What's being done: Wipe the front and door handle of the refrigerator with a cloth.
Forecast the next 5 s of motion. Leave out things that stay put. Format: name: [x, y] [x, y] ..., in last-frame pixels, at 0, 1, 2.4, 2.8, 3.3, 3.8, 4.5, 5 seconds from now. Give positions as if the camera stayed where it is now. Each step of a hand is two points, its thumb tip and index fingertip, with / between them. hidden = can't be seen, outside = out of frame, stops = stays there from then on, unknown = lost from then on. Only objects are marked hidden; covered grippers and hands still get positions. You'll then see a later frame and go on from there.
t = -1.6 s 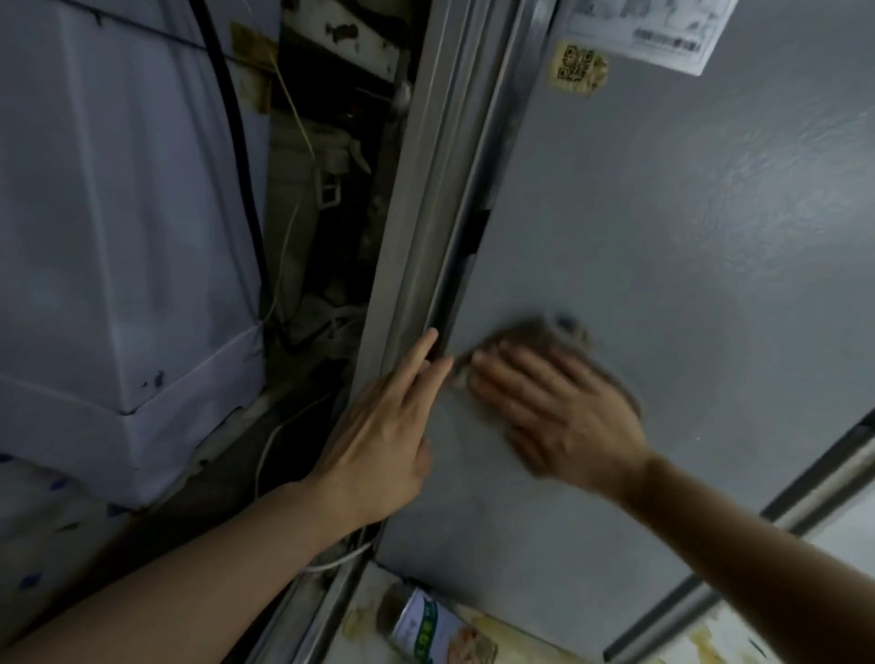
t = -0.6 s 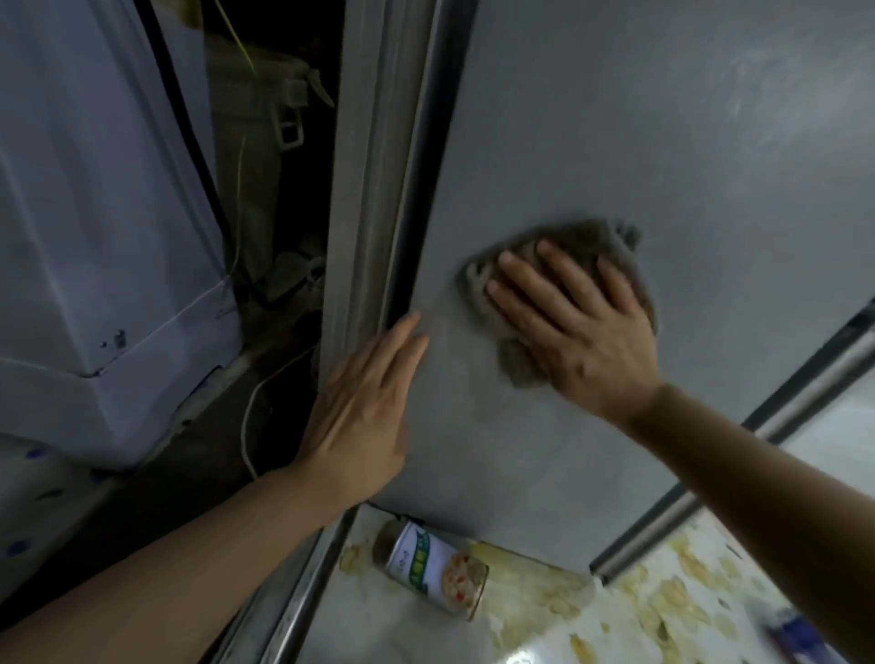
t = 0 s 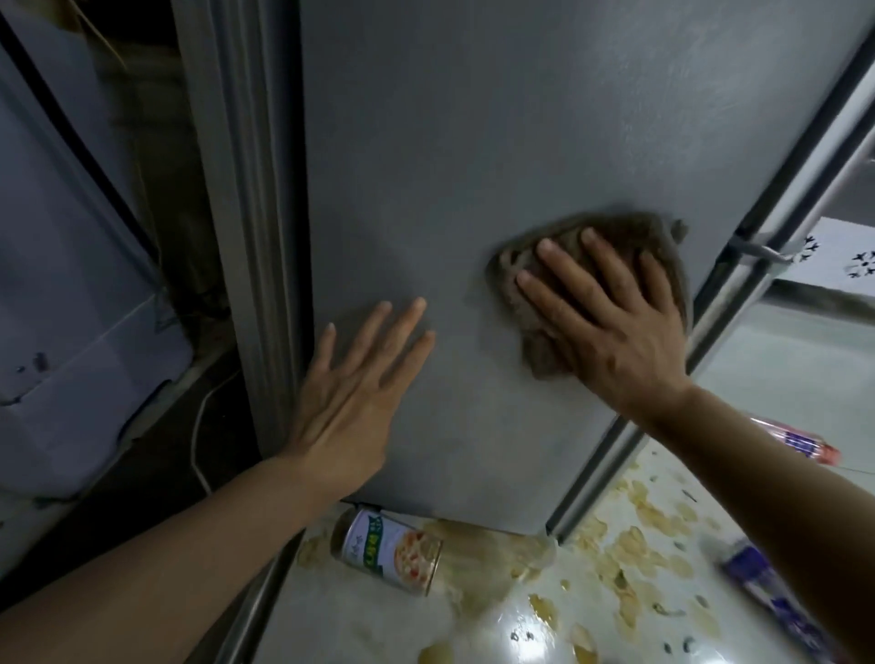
gray-brown cloth: [591, 285] [575, 466] [445, 411] [399, 430] [367, 417] [424, 427] [432, 467] [484, 493]
left hand: [370, 413]/[421, 318] [429, 423]/[485, 346] [303, 451]/[332, 371] [284, 464]/[296, 381] [259, 514]/[260, 425] [291, 529]/[300, 444] [343, 541]/[344, 461] [385, 562]/[413, 500]
right hand: [553, 312]/[532, 263] [578, 500]/[543, 459] [436, 445]/[390, 402] [398, 473]/[347, 448] [362, 465]/[316, 434] [415, 461]/[384, 437] [426, 511]/[391, 485] [477, 532]/[448, 518]

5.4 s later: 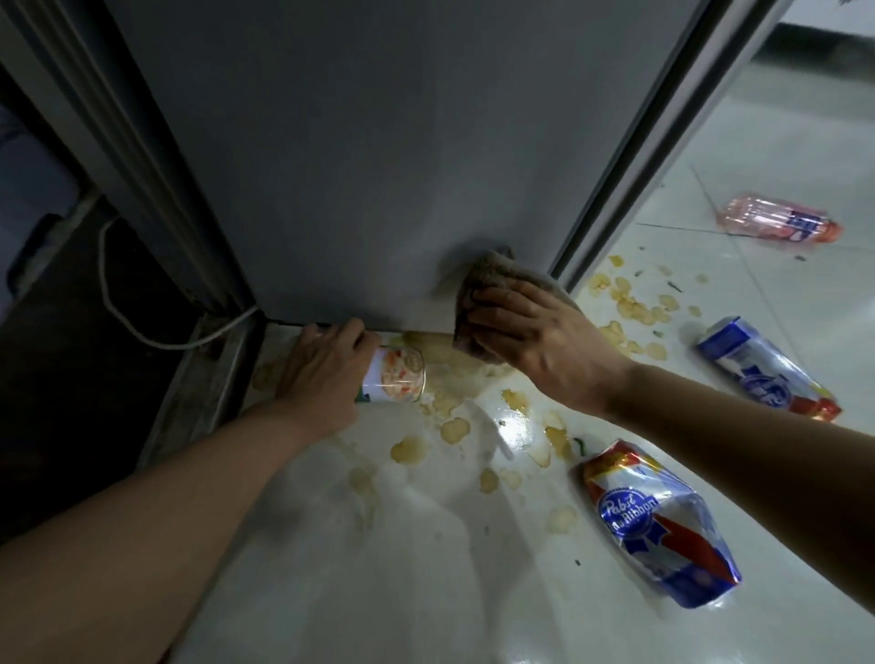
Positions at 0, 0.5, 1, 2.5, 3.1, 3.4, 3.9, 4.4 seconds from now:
gray-brown cloth: [506, 298] [767, 318] outside [514, 240] [310, 190] [371, 219] [270, 201] [310, 301]
open white and green porridge can: [375, 372] [607, 430] [748, 470] hidden hidden hidden hidden hidden
left hand: [349, 397]/[371, 348] [579, 449]/[634, 392] [730, 463]/[780, 433] [339, 313]/[357, 217] [248, 269]/[165, 154] [238, 277]/[178, 169] [194, 293]/[155, 215] [209, 334]/[200, 272]
right hand: [489, 335]/[476, 327] [759, 366]/[717, 351] outside [514, 290]/[478, 261] [317, 248]/[251, 210] [365, 241]/[321, 226] [258, 256]/[224, 235] [314, 340]/[261, 328]

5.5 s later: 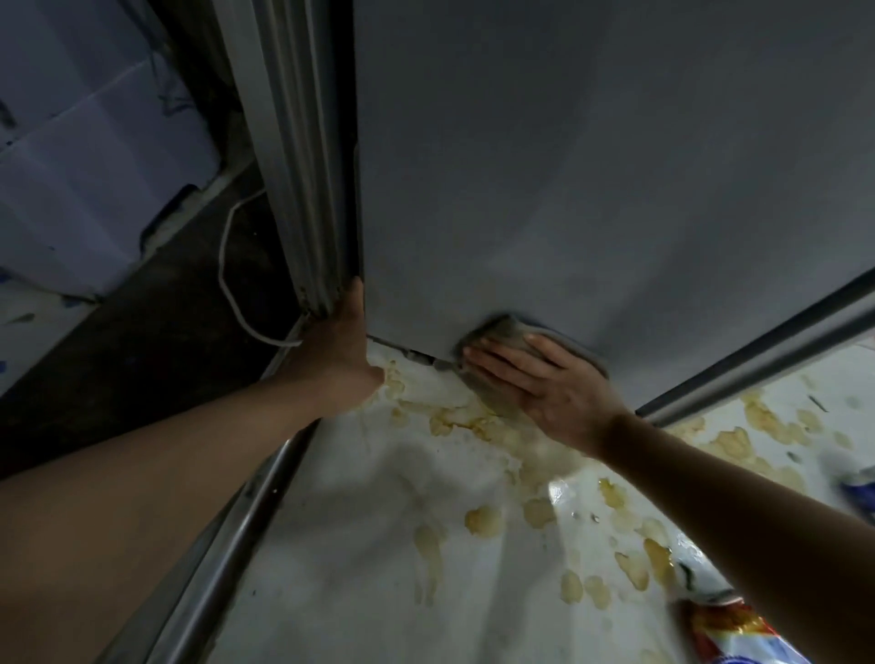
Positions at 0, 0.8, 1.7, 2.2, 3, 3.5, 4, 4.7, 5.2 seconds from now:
gray-brown cloth: [526, 353] [475, 349] [687, 410] [692, 361] [757, 488] [666, 437] [668, 425] outside outside
left hand: [378, 368]/[362, 264] [411, 389]/[417, 295] [537, 401]/[569, 315] [566, 376]/[601, 313] [612, 427]/[679, 368] [636, 399]/[677, 373] [618, 376]/[722, 349] [762, 302]/outside unknown
right hand: [540, 383]/[479, 357] [466, 393]/[412, 363] [709, 416]/[645, 409] [690, 411]/[640, 359] [812, 480]/[824, 460] [657, 445]/[700, 400] [659, 426]/[702, 410] outside outside

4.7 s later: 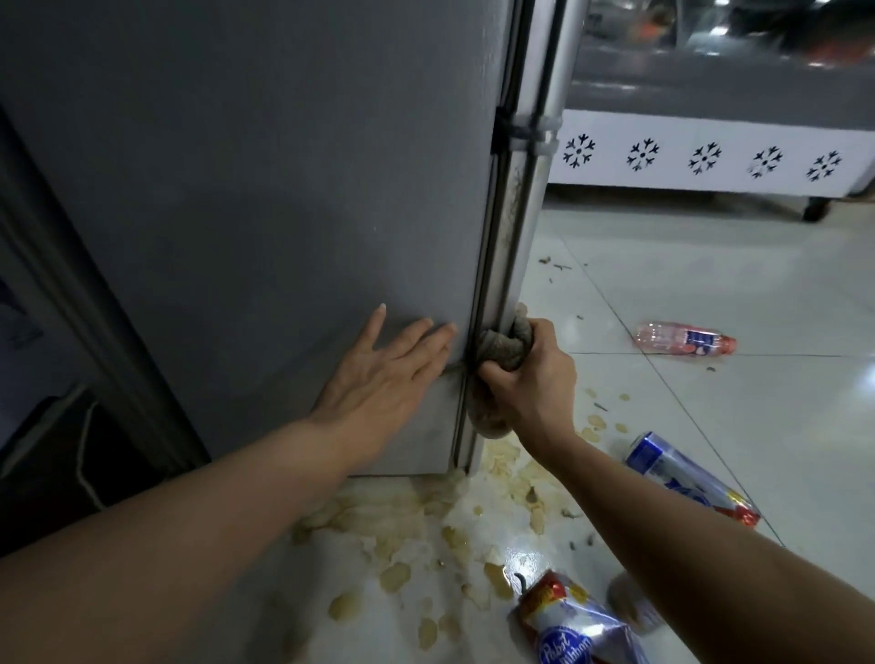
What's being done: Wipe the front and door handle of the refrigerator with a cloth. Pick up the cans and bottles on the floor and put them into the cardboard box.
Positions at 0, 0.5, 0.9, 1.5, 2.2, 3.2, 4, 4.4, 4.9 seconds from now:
gray-brown cloth: [498, 370] [521, 258] [531, 204] [545, 145] outside outside outside outside outside
left hand: [404, 378]/[454, 326] [406, 196]/[478, 82] [403, 185]/[474, 71] outside outside outside unknown
right hand: [484, 359]/[511, 333] [509, 236]/[544, 204] [520, 146]/[559, 127] [536, 62]/[581, 38] outside outside outside outside unknown

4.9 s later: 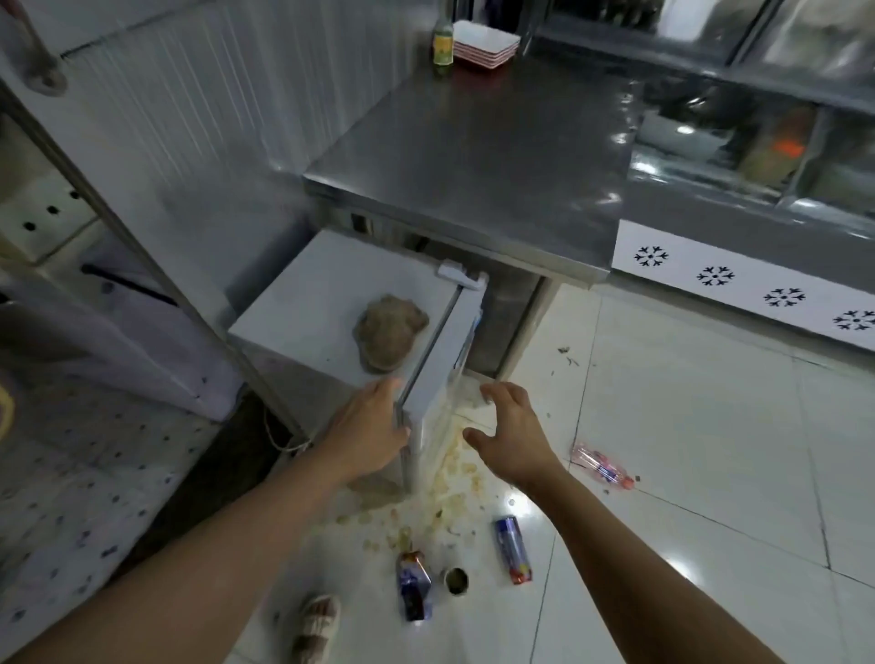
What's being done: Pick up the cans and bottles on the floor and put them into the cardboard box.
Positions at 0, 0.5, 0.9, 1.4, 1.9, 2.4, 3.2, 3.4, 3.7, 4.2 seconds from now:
open white and green porridge can: [455, 580] [455, 580] [455, 580] [455, 580] [456, 580] [464, 589] [534, 579] [591, 587] [766, 653] outside
crushed Pabst beer can: [414, 586] [414, 586] [414, 586] [414, 586] [414, 574] [410, 574] [466, 536] [496, 526] [601, 510] outside
left hand: [411, 422]/[399, 377] [445, 579]/[425, 532] [433, 626]/[420, 589] [431, 613]/[414, 588] [437, 602]/[405, 578] [431, 602]/[404, 593] [478, 587]/[451, 569] [506, 589]/[476, 568] [617, 596]/[582, 560] outside
right hand: [460, 428]/[479, 382] [509, 581]/[518, 527] [472, 637]/[482, 583] [454, 609]/[464, 566] [448, 596]/[459, 560] [454, 603]/[470, 569] [519, 599]/[551, 550] [569, 604]/[613, 549] [732, 662]/[813, 603] outside

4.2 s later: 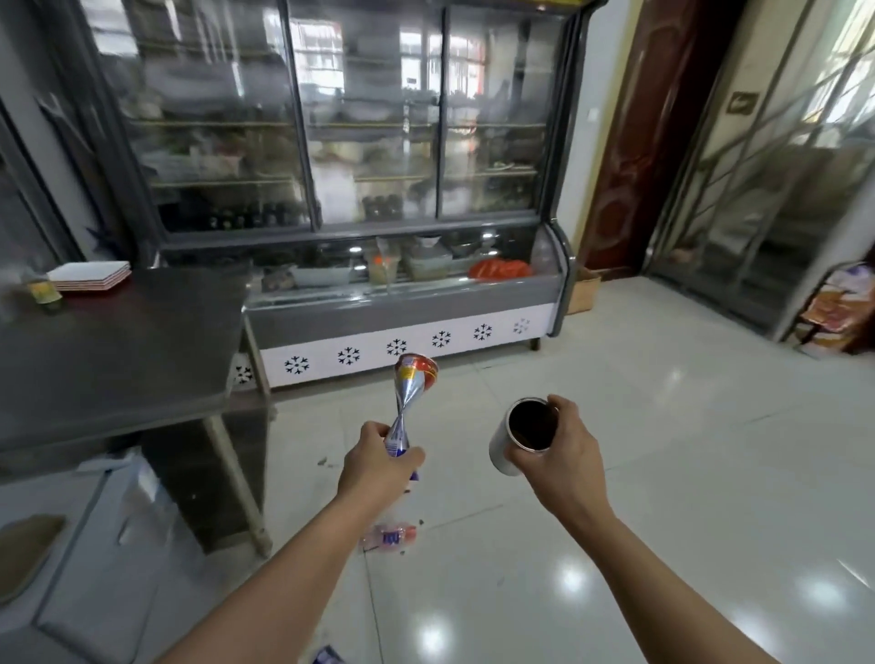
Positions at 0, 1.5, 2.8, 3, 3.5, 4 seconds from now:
open white and green porridge can: [522, 435] outside outside [874, 183] [827, 171] [771, 166]
crushed Pabst beer can: [406, 415] [848, 243] [844, 183] [835, 179] [790, 168] [750, 161]
left hand: [418, 446]/[397, 432] [828, 272]/[809, 267] [829, 201]/[817, 201] [819, 196]/[807, 194] [779, 181]/[768, 181] [739, 173]/[730, 175]
right hand: [508, 443]/[544, 398] outside [870, 199]/outside [856, 192]/[869, 183] [812, 178]/[822, 170] [758, 172]/[763, 164]

